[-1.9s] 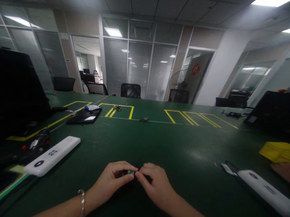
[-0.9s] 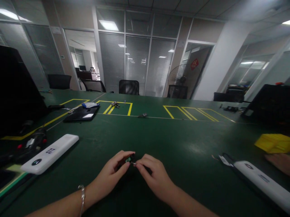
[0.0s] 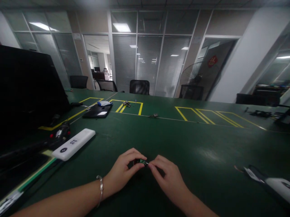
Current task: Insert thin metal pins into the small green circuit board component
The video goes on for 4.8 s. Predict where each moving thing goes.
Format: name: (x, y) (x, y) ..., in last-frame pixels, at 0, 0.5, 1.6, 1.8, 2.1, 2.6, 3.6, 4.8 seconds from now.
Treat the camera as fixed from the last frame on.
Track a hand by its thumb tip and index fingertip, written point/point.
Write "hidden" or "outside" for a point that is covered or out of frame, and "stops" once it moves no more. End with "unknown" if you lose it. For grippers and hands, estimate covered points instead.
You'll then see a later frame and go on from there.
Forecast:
small black component with green circuit board: (140, 162) (141, 162) (142, 168) (144, 173) (143, 166) (144, 171) (147, 166) (145, 166)
small dark-handled screwdriver: (156, 168) (156, 168) (159, 163) (158, 164) (159, 163) (154, 170) (157, 165) (152, 172)
left hand: (143, 163)/(148, 160) (144, 165)/(148, 161) (143, 168)/(145, 168) (146, 169)/(148, 172) (147, 172)/(146, 165) (144, 178)/(148, 170) (147, 177)/(153, 161) (148, 171)/(152, 167)
right hand: (151, 165)/(148, 170) (150, 164)/(148, 170) (153, 160)/(151, 166) (153, 160)/(151, 167) (154, 165)/(150, 163) (150, 176)/(149, 170) (149, 173)/(150, 165) (150, 176)/(149, 170)

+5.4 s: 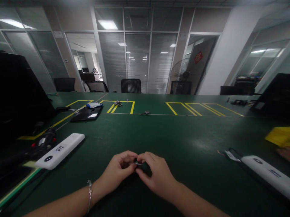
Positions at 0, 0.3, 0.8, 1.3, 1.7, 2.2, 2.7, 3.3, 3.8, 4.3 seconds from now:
small black component with green circuit board: (136, 163) (136, 162) (136, 156) (133, 158) (133, 159) (134, 162) (137, 162) (135, 156) (131, 150) (134, 157)
small dark-handled screwdriver: (144, 166) (145, 165) (147, 159) (147, 163) (147, 162) (147, 164) (148, 165) (149, 162) stops
left hand: (139, 167)/(141, 161) (138, 165)/(140, 160) (136, 161)/(139, 152) (135, 161)/(139, 155) (134, 163)/(140, 156) (136, 164)/(142, 157) (137, 163)/(141, 158) (134, 157)/(131, 148) (133, 154)/(135, 149) (134, 160)/(138, 153)
right hand: (140, 170)/(138, 164) (139, 170)/(139, 163) (143, 158)/(142, 164) (142, 160)/(142, 166) (142, 160)/(142, 166) (141, 161)/(142, 167) (141, 162)/(143, 168) (142, 159)/(144, 167) (142, 158)/(143, 165) (142, 160)/(141, 165)

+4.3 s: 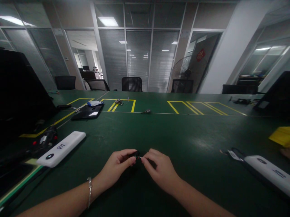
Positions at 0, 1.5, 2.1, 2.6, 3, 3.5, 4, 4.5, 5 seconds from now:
right hand: (144, 159)/(143, 164) (144, 158)/(145, 165) (144, 161)/(144, 169) (143, 160)/(143, 167) (142, 163)/(141, 164) (141, 164)/(140, 164) (144, 158)/(144, 164) stops

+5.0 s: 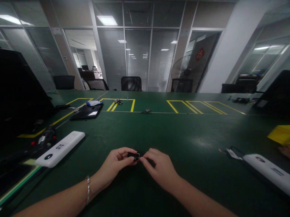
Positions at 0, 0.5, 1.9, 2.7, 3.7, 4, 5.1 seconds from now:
small black component with green circuit board: (134, 156) (135, 156) (130, 151) (135, 160) (133, 159) (133, 168) (135, 169)
left hand: (136, 159)/(138, 153) (134, 156)/(138, 151) (134, 154)/(133, 149) (136, 160)/(142, 156) (132, 153)/(134, 158) (139, 167)/(137, 172) (138, 181)/(137, 166)
right hand: (142, 159)/(143, 163) (143, 157)/(144, 162) (143, 156)/(143, 163) (142, 159)/(143, 165) (143, 156)/(143, 162) (143, 156)/(144, 162) (142, 176)/(142, 167)

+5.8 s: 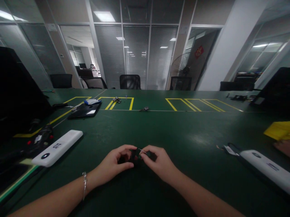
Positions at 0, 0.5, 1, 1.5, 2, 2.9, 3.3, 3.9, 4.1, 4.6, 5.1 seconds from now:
small black component with green circuit board: (135, 156) (134, 156) (133, 156) (133, 157) (132, 161) (132, 164) (135, 157) (134, 157) (132, 157) (131, 158) (133, 157)
small dark-handled screwdriver: (149, 154) (147, 156) (147, 157) (145, 155) (143, 157) (143, 159) (146, 157) (144, 161) (143, 164) (142, 167) (146, 167)
left hand: (133, 166)/(137, 150) (133, 165)/(137, 150) (132, 164)/(141, 149) (131, 164)/(140, 154) (130, 168)/(139, 159) (131, 169)/(138, 162) (133, 164)/(136, 158) (135, 162)/(136, 151) (134, 164)/(135, 154) (136, 166)/(131, 158) (136, 166)/(133, 155)
right hand: (142, 155)/(139, 157) (141, 159)/(140, 158) (140, 160)/(137, 160) (140, 158)/(137, 159) (139, 161)/(137, 160) (137, 166)/(137, 163) (139, 159)/(139, 155) (138, 161)/(135, 156) (137, 163)/(134, 157) (140, 166)/(133, 158) (141, 164)/(137, 156)

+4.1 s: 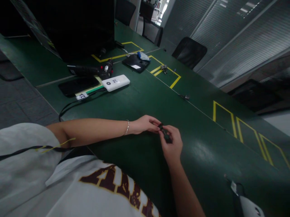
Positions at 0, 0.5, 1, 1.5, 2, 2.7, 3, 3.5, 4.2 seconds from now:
small dark-handled screwdriver: (167, 137) (164, 137) (167, 139) (166, 139) (165, 138) (173, 137) (172, 134) (173, 135) (170, 133)
left hand: (159, 131)/(163, 126) (162, 134)/(159, 126) (163, 135)/(162, 126) (162, 134)/(165, 126) (162, 134)/(165, 126) (163, 131)/(167, 126) (162, 126)/(167, 120) (165, 126)/(170, 124) (164, 124)/(166, 125)
right hand: (162, 132)/(163, 128) (162, 135)/(162, 128) (164, 135)/(165, 129) (163, 135)/(163, 128) (163, 135)/(163, 128) (167, 131)/(169, 126) (167, 130)/(167, 126) (170, 130)/(164, 133) (167, 130)/(163, 128)

